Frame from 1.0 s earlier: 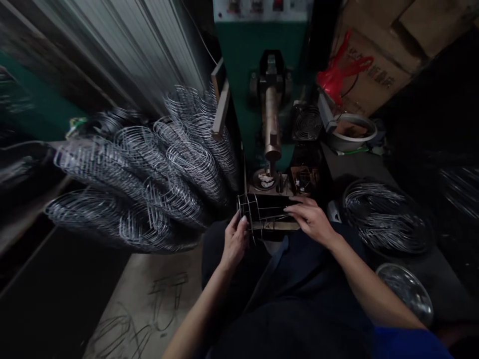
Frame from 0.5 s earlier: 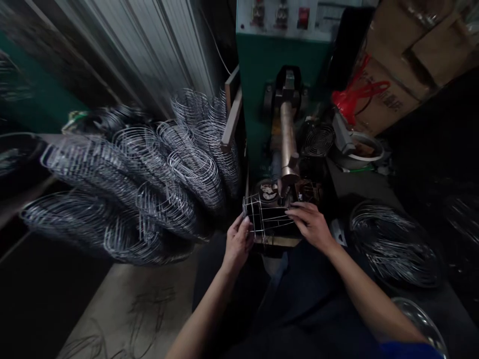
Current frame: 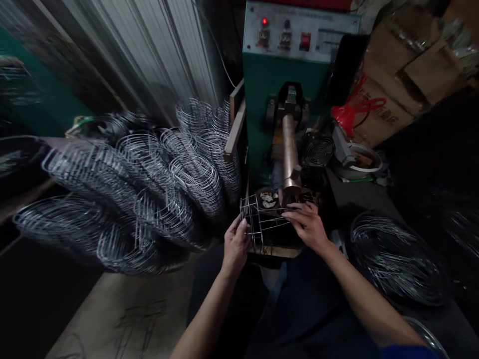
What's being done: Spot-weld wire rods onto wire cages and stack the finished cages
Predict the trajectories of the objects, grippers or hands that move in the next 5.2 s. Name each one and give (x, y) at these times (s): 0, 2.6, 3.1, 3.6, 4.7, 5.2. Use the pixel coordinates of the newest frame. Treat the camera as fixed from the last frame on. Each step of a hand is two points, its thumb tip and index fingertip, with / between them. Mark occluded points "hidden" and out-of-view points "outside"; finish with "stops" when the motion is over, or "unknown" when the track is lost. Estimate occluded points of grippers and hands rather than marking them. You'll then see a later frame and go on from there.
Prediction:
wire cage: hidden hidden (297, 312) (275, 257) (270, 226) (270, 216)
bent wire rod: hidden hidden hidden (402, 244) (291, 224) (290, 217)
right hand: (288, 217)/(282, 217) (367, 244)/(365, 240) (374, 233)/(377, 239) (409, 244)/(417, 249) (310, 222)/(320, 232) (307, 212)/(317, 222)

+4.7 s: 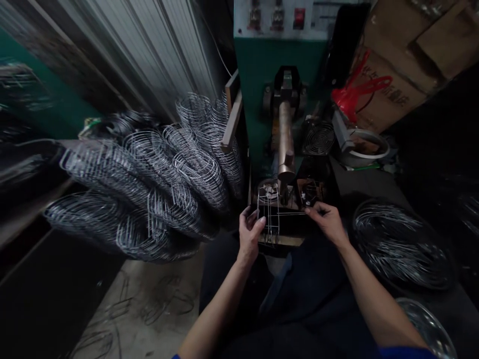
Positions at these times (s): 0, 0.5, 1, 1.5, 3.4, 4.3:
wire cage: (268, 213) (269, 205) (272, 200) (271, 197) (266, 204) (269, 214)
bent wire rod: (288, 211) (288, 205) (290, 201) (291, 196) (289, 205) hidden
bent wire rod: hidden hidden hidden hidden (405, 216) (295, 207)
left hand: (263, 217)/(251, 208) (264, 206)/(253, 199) (266, 200)/(254, 194) (266, 197)/(254, 192) (267, 209)/(260, 202) (266, 218)/(261, 211)
right hand: (306, 208)/(317, 218) (304, 200)/(315, 209) (305, 194)/(316, 203) (304, 190)/(316, 199) (407, 201)/(406, 211) (312, 203)/(325, 213)

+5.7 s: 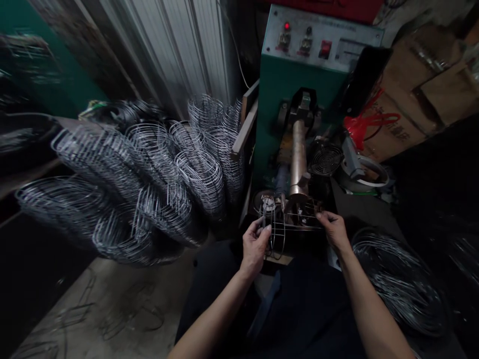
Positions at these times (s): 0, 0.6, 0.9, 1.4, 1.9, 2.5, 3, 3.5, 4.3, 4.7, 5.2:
wire cage: (275, 225) (276, 227) (272, 239) (257, 279) (268, 246) (272, 232) (275, 226) (276, 225) (277, 219) stops
left hand: (271, 226)/(267, 217) (271, 224)/(267, 217) (266, 240)/(258, 226) (250, 296)/(249, 275) (262, 266)/(262, 245) (269, 242)/(268, 233) (272, 234)/(272, 227) (273, 230)/(273, 224) (273, 227)/(272, 221) (273, 222)/(273, 218) (274, 220)/(274, 216)
right hand: (316, 214)/(325, 226) (315, 212)/(325, 224) (324, 232)/(324, 239) (303, 291)/(297, 280) (325, 237)/(321, 240) (312, 223)/(318, 231) (312, 216)/(319, 224) (311, 212)/(320, 220) (310, 215)/(315, 223) (308, 212)/(315, 220) (317, 213)/(318, 214)

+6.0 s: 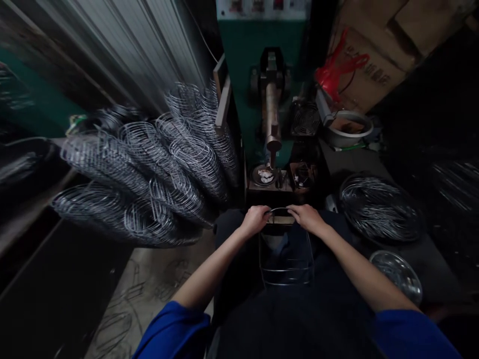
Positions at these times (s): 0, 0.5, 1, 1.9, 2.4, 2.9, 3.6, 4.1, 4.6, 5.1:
wire cage: (286, 255) (281, 233) (280, 223) (280, 220) (296, 207) (281, 204) (262, 193) (254, 186) (252, 179) (253, 178)
left hand: (272, 212)/(275, 212) (263, 180)/(264, 184) (261, 171)/(262, 176) (263, 171)/(263, 176) (271, 217)/(275, 209) (283, 221)/(270, 212) (267, 215)/(254, 205) (260, 206)/(247, 197) (259, 197)/(246, 191) (260, 196)/(247, 190)
right hand: (290, 210)/(285, 209) (284, 180)/(284, 183) (282, 171)/(282, 175) (281, 171)/(282, 176) (331, 193)/(324, 186) unknown

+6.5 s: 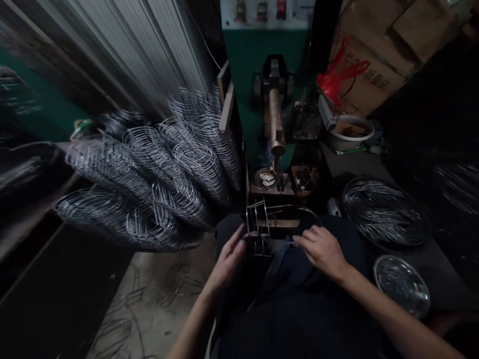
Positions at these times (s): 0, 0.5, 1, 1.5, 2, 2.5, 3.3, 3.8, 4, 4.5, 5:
wire cage: (268, 227) (266, 243) (263, 205) (261, 195) (260, 189) (255, 184) (253, 181) (252, 178) (226, 193) hidden hidden
left hand: (246, 239)/(250, 224) (254, 240)/(257, 237) (257, 208)/(256, 204) (257, 200)/(255, 196) (254, 192)/(254, 192) (249, 188)/(248, 187) (247, 182)/(247, 182) (246, 179)/(244, 180) (220, 194)/(220, 192) (83, 309)/(32, 324) (155, 212)/(131, 196)

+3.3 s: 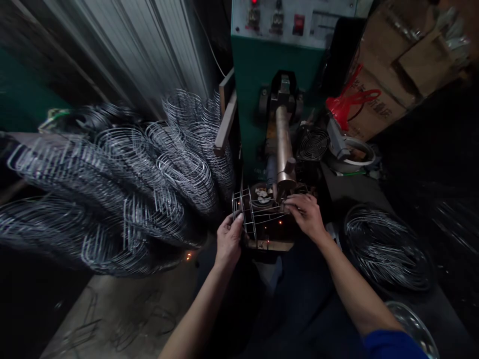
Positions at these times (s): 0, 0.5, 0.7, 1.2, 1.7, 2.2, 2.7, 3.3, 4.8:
wire cage: (251, 212) (250, 210) (216, 233) hidden hidden hidden hidden hidden hidden
left hand: (244, 215)/(243, 212) (243, 213)/(241, 210) (207, 238)/(208, 228) outside (109, 264)/(79, 235) (127, 288)/(76, 259) (159, 300)/(123, 261) (193, 285)/(183, 235) (188, 264)/(186, 219)
right hand: (286, 206)/(284, 205) (318, 211)/(314, 209) (318, 240)/(317, 238) (303, 259)/(304, 255) (314, 250)/(315, 245) (166, 276)/(156, 276) (166, 284)/(165, 282) (206, 265)/(196, 269) (201, 256)/(200, 252)

